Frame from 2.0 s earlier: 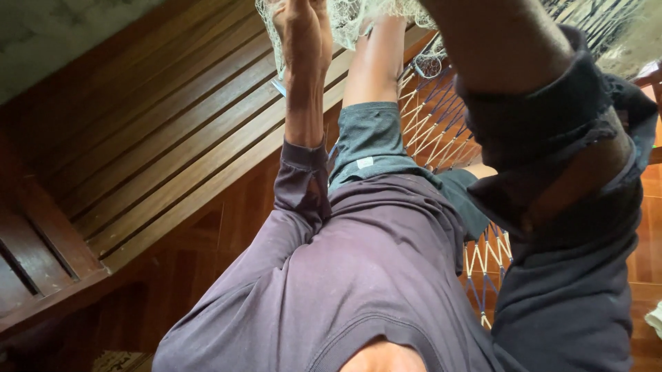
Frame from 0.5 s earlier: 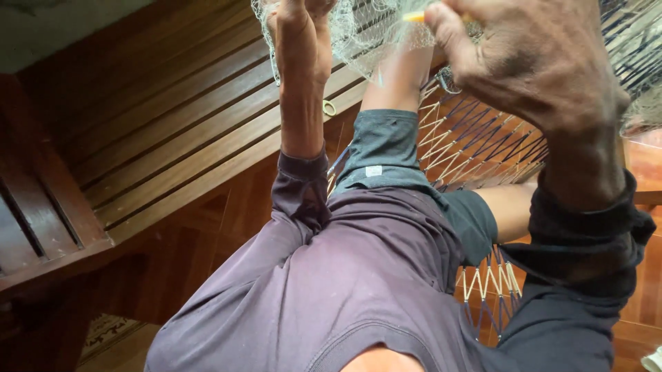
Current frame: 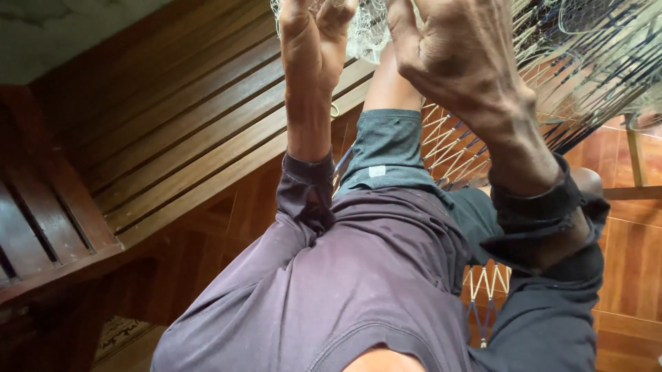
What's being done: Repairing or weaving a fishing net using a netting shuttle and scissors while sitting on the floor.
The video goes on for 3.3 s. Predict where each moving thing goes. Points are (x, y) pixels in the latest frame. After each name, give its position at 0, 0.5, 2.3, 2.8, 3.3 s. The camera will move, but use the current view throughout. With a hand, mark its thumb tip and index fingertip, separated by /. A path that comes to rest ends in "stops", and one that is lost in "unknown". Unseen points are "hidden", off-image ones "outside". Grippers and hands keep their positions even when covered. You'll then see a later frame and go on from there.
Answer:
yellow netting shuttle: (412, 58) (389, 104) hidden hidden (467, 40)
white fishing net: (367, 23) (382, 30) (381, 26) (391, 25) (386, 23)

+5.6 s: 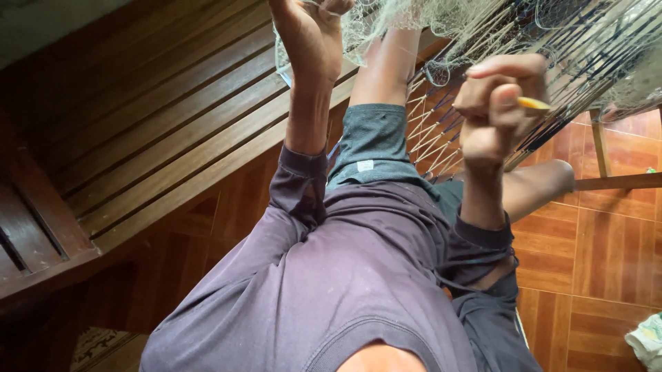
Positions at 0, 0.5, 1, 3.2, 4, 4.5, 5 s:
yellow netting shuttle: (512, 101) (575, 77) (570, 127) hidden (579, 61) (487, 77) (461, 201)
right hand: (506, 90)/(480, 75) outside/(628, 59) (623, 136)/(603, 127) unknown

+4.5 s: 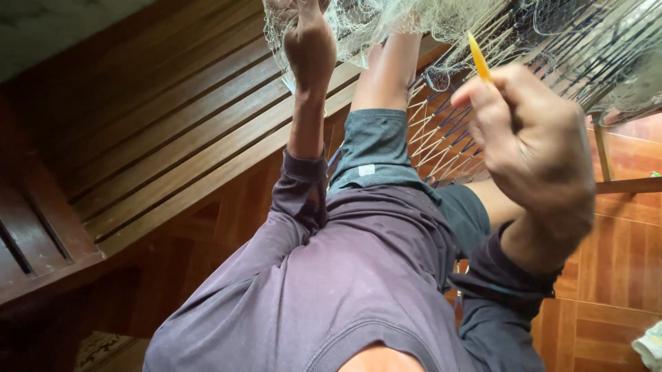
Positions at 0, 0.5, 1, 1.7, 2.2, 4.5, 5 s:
yellow netting shuttle: (486, 79) (462, 199) (339, 229) (335, 251) (618, 162) (522, 148) (550, 138)
white fishing net: (388, 21) (388, 22) (390, 23) (395, 20) (397, 10) hidden hidden
left hand: (304, 17)/outside (313, 18)/outside (317, 23)/outside (322, 20)/outside (325, 3)/outside unknown
right hand: (479, 84)/(464, 101) (418, 200)/(417, 199) (323, 219)/(304, 210) (319, 238)/(298, 227) (625, 130)/(587, 133) (550, 136)/(513, 150) (585, 127)/(546, 141)

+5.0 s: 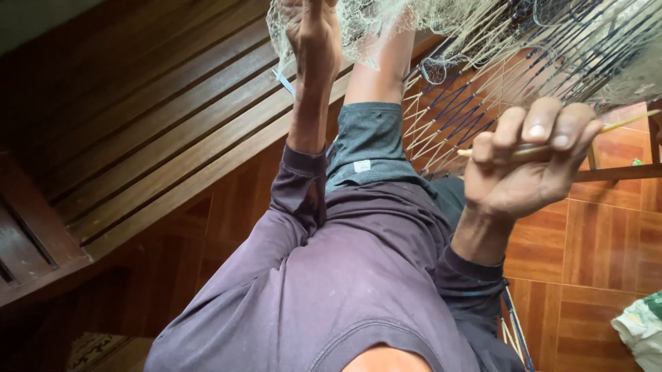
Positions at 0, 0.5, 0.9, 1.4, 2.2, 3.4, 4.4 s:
yellow netting shuttle: (559, 143) (577, 143) (492, 15) (509, 7) (488, 13) (441, 97) (380, 234)
white fishing net: hidden (396, 20) (418, 27) (404, 9) (411, 16) (394, 9) (397, 10)
right hand: (596, 133)/(555, 146) (614, 129)/(562, 144) outside outside outside (407, 83)/(390, 94) (335, 222)/(320, 214)

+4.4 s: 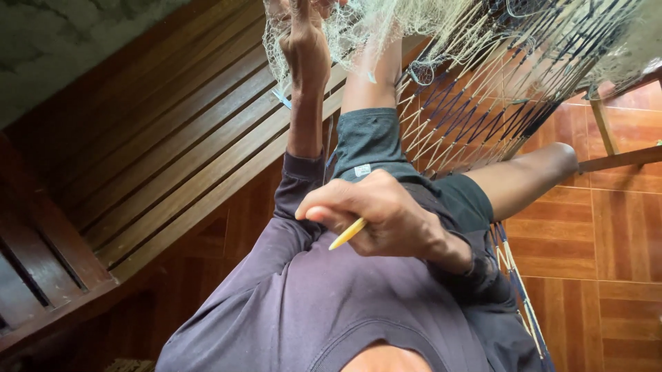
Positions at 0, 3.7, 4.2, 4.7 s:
yellow netting shuttle: (360, 224) (436, 117) hidden hidden
white fishing net: (372, 23) hidden (357, 19) (349, 22)
right hand: (315, 216)/(303, 210) (432, 120)/(451, 116) unknown

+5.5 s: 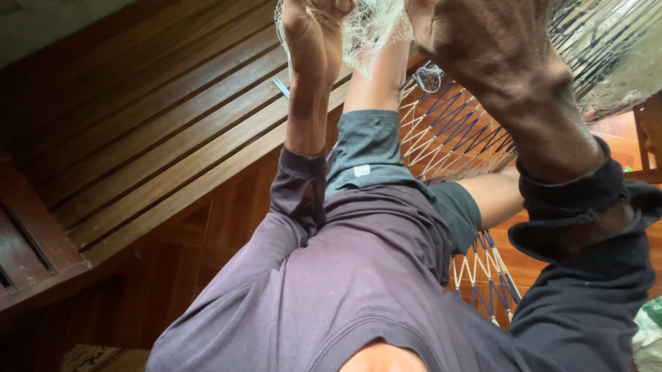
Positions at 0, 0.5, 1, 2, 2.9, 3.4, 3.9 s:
yellow netting shuttle: hidden hidden hidden (623, 84) (477, 152) (481, 227) (403, 234)
white fishing net: (372, 23) (378, 24) (377, 47) (393, 16) (394, 15) (397, 14) (400, 14)

